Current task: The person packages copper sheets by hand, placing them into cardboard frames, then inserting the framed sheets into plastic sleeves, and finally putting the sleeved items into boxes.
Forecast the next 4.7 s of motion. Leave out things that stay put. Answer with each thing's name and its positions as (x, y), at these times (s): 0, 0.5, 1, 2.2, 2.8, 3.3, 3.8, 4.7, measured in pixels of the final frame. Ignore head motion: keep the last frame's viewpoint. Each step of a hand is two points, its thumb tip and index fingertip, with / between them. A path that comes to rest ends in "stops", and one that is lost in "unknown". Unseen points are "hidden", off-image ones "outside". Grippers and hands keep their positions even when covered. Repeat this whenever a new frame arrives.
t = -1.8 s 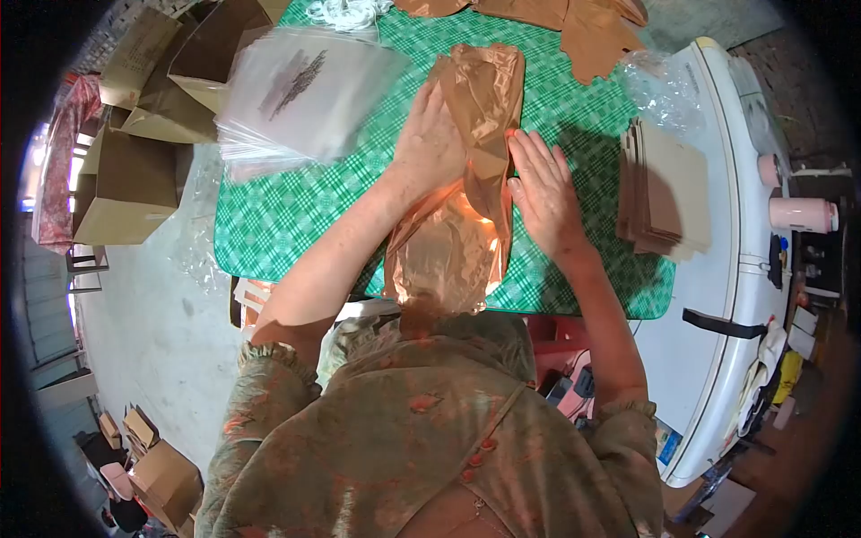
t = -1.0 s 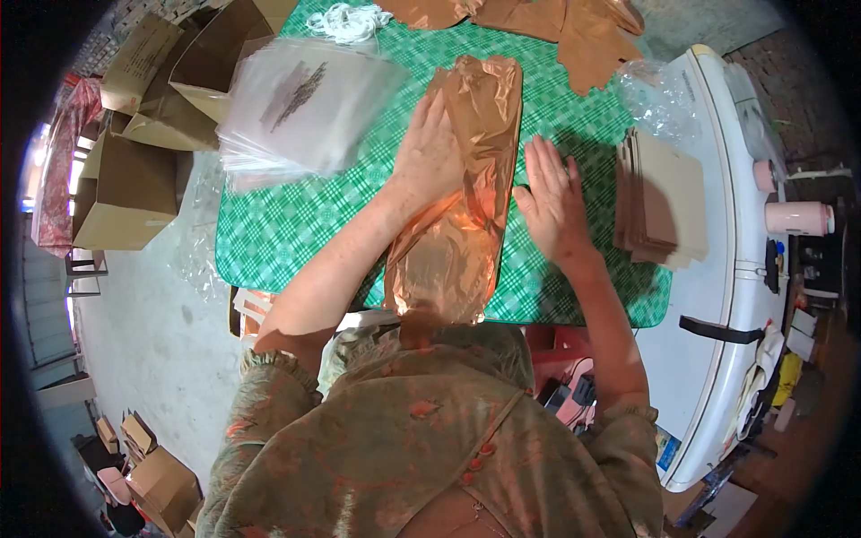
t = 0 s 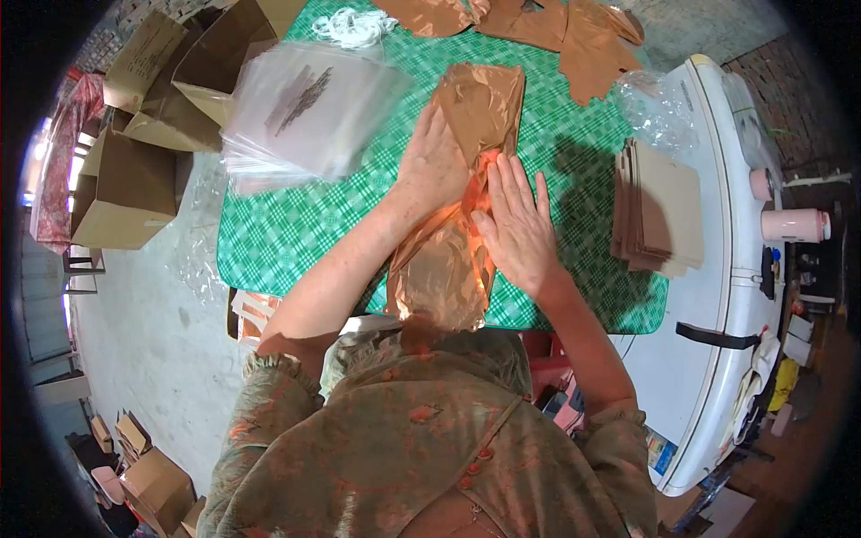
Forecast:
left hand: (486, 158)/(490, 111) (482, 152)/(476, 108) (470, 133)/(464, 103) (501, 164)/(503, 132) (495, 171)/(503, 137) (497, 170)/(500, 129) stops
right hand: (475, 218)/(497, 166) (467, 217)/(493, 164) (467, 218)/(487, 172) (463, 236)/(478, 182) (497, 264)/(494, 233) (513, 152)/(515, 125) (518, 94)/(521, 82) (481, 317)/(478, 301)

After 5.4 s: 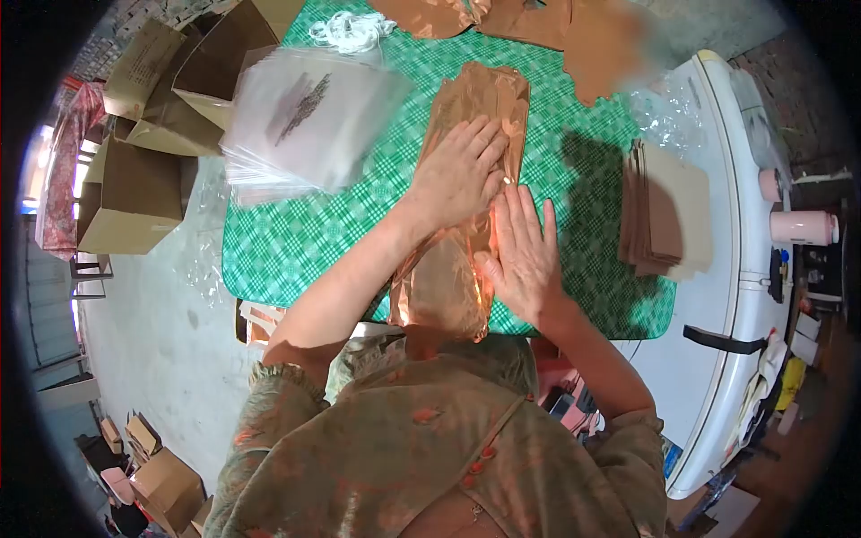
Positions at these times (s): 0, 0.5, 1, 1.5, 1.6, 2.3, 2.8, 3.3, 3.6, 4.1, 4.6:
copper foil sheet: (464, 202) (463, 197) (463, 200) (460, 204) (459, 205) (460, 213) (462, 212) (461, 211) (459, 226) stops
left hand: (498, 173)/(502, 134) (498, 174)/(502, 132) (499, 174)/(501, 133) (498, 169)/(502, 133) (497, 170)/(503, 133) (497, 170)/(501, 134) (498, 174)/(503, 134) (495, 172)/(503, 133) (493, 183)/(499, 145) (496, 184)/(501, 139) (402, 219)/(446, 192)
right hand: (477, 257)/(502, 196) (505, 168)/(518, 129) (508, 114)/(520, 82) (491, 267)/(497, 212) (478, 316)/(480, 258) (476, 326)/(469, 310) (489, 287)/(474, 259) (490, 249)/(478, 226) (488, 265)/(473, 241) (482, 276)/(460, 254) (487, 274)/(459, 247)

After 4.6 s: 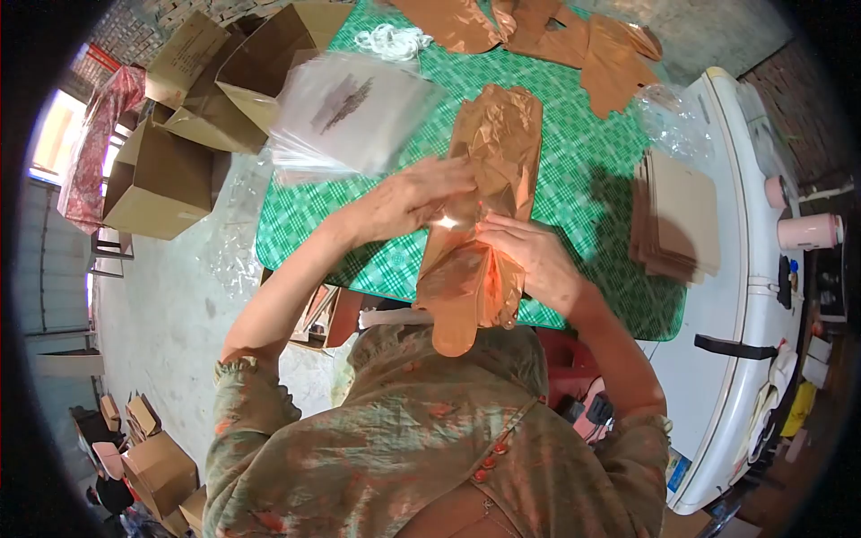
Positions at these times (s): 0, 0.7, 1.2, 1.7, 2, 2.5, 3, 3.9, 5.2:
copper foil sheet: (482, 215) (486, 206) (507, 137) (496, 139) (498, 140) (495, 144) (492, 145) (492, 148) (503, 146)
left hand: (432, 205)/(473, 183) (454, 203)/(475, 192) (447, 178)/(458, 189) (458, 170)/(464, 175) (462, 168)/(468, 173) (454, 158)/(448, 122) (444, 175)/(435, 174) (490, 192)/(502, 148) (496, 174)/(512, 139)
right hand: (506, 260)/(481, 233) (503, 265)/(484, 231) (524, 152)/(509, 157) (525, 151)/(512, 154) (526, 193)/(525, 187) (520, 187)/(521, 193) (520, 187)/(520, 195) (517, 190)/(521, 200) (522, 185)/(521, 195)

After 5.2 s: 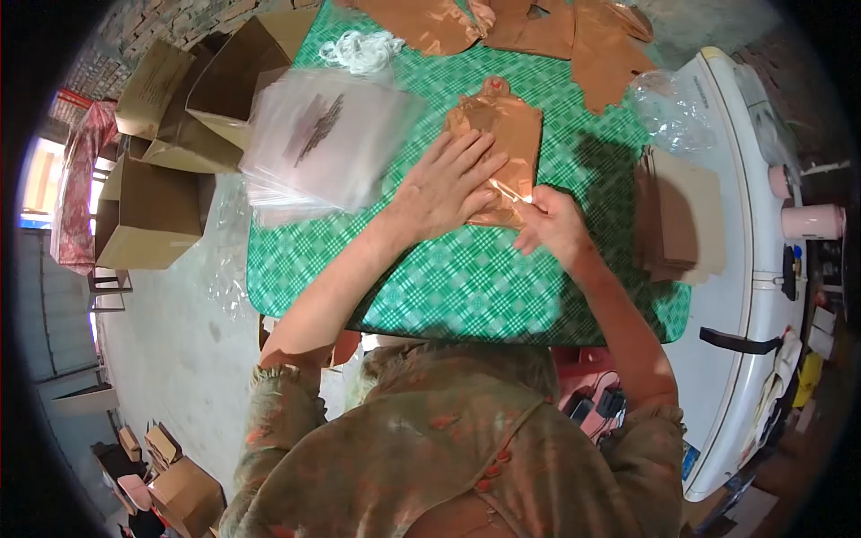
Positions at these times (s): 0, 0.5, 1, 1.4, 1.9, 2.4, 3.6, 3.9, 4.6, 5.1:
left hand: (488, 195)/(502, 153) (494, 208)/(507, 158) (494, 211)/(508, 160) (517, 234)/(531, 175) (517, 235)/(532, 180) (517, 236)/(530, 168) (509, 213)/(525, 166) (511, 212)/(525, 167) (515, 212)/(529, 164) (506, 186)/(512, 146)
right hand: (516, 202)/(516, 210) (525, 152)/(530, 173) (520, 115)/(529, 130) (522, 119)/(530, 125) (531, 109)/(537, 123) (544, 199)/(539, 175) (531, 228)/(522, 205) (536, 240)/(526, 216) (540, 215)/(541, 177) (537, 212)/(539, 174)

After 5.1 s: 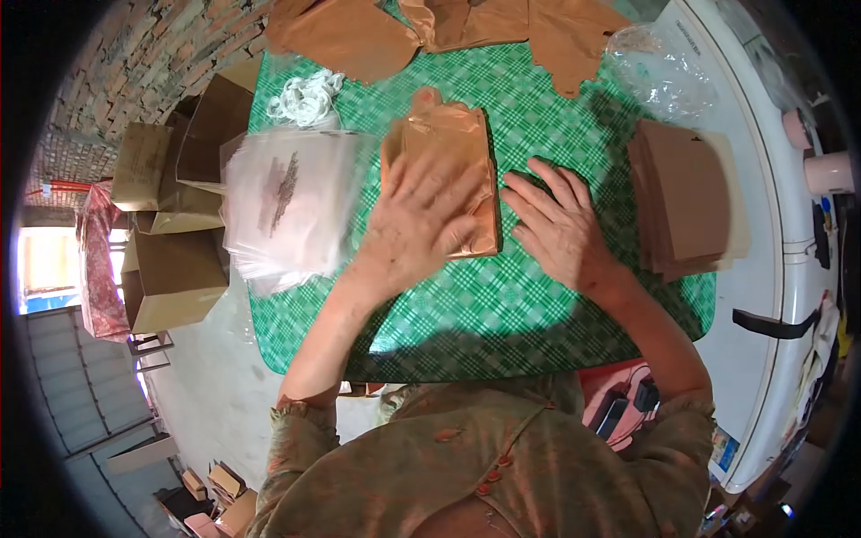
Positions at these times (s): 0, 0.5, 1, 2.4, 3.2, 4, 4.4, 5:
copper foil sheet: (441, 178) (463, 214) (467, 233) (451, 233) (452, 233) (452, 233) (459, 228) (458, 227)
left hand: (469, 220)/(470, 169) (484, 255)/(484, 201) (491, 257)/(506, 213) (496, 212)/(496, 203) (499, 211)/(496, 203) (503, 211)/(500, 201) (514, 208)/(511, 177) (496, 268)/(510, 219)
right hand: (519, 232)/(509, 191) (527, 271)/(519, 233) (524, 302)/(514, 258) (514, 291)/(507, 263) (519, 303)/(516, 273) (505, 290)/(514, 291) stops

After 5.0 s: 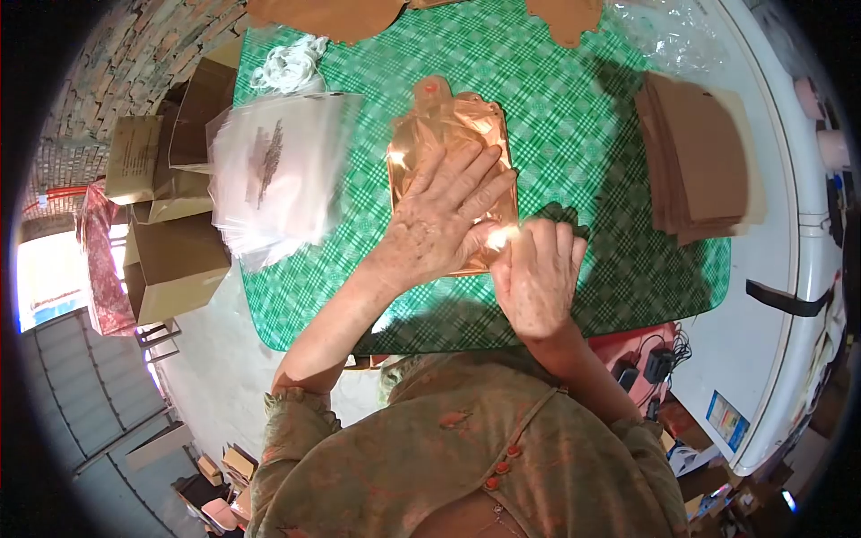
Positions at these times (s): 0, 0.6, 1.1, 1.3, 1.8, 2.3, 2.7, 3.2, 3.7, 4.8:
copper foil sheet: (452, 183) (448, 182) (444, 191) (443, 190) (438, 195) (435, 199) (440, 194) (444, 189) (447, 189) (459, 185)
left hand: (496, 227)/(509, 172) (490, 236)/(502, 172) (496, 229)/(501, 184) (490, 223)/(500, 179) (452, 202)/(445, 156) (393, 173)/(383, 171) (394, 158)/(387, 164) (389, 163)/(388, 168) (392, 168)/(387, 165) (464, 221)/(444, 157)
right hand: (508, 251)/(515, 245) (464, 217)/(459, 161) (449, 145)/(457, 102) (460, 159)/(466, 113) (444, 169)/(463, 113) (430, 177)/(441, 120) (437, 175)/(455, 119) (431, 183)/(445, 126) (428, 191)/(444, 133) (484, 129)/(488, 105)

